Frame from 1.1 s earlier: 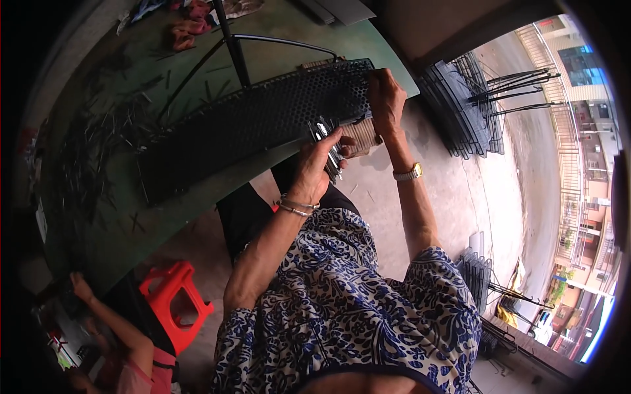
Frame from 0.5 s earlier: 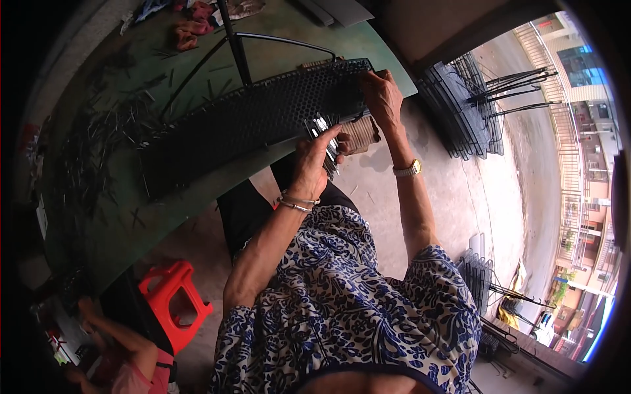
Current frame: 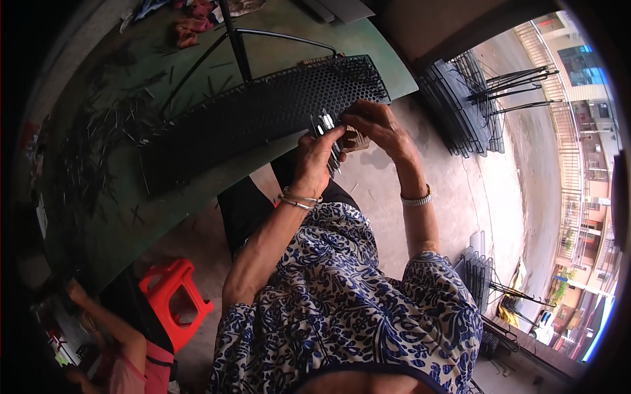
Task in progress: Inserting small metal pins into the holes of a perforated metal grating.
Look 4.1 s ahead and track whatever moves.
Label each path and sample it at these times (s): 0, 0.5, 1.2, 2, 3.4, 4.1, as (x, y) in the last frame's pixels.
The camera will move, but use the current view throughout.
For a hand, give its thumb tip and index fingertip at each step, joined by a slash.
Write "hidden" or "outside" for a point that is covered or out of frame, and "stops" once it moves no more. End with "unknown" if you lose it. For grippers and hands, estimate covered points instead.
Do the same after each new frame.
small metal pin: hidden hidden hidden hidden (349, 122) (362, 119)
left hand: (340, 125)/(345, 130) (338, 124)/(341, 123) (341, 125)/(343, 125) (343, 124)/(348, 126) (351, 131)/(352, 137) (346, 130)/(347, 133)
right hand: (348, 119)/(347, 118) (372, 103)/(369, 101) (377, 80)/(378, 78) (370, 80)/(370, 76) (361, 117)/(358, 120) (379, 106)/(376, 107)

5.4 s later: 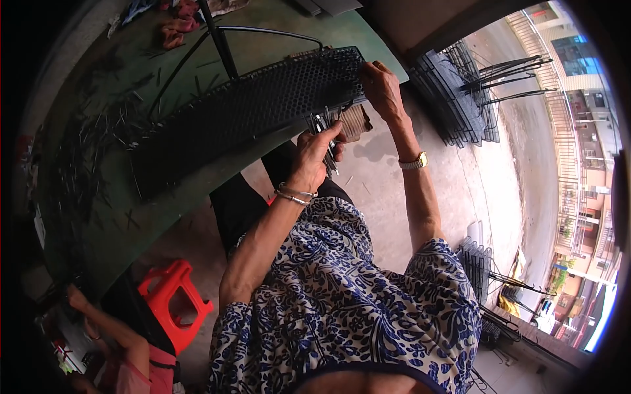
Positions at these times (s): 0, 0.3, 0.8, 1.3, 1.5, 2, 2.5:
small metal pin: hidden hidden hidden hidden (342, 112) (376, 82) (367, 81)
right hand: (362, 74)/(363, 74) (366, 77)/(364, 73) (366, 77)/(367, 74) (363, 80)/(366, 74) (354, 108)/(355, 105) (381, 78)/(387, 76) (372, 80)/(373, 77)

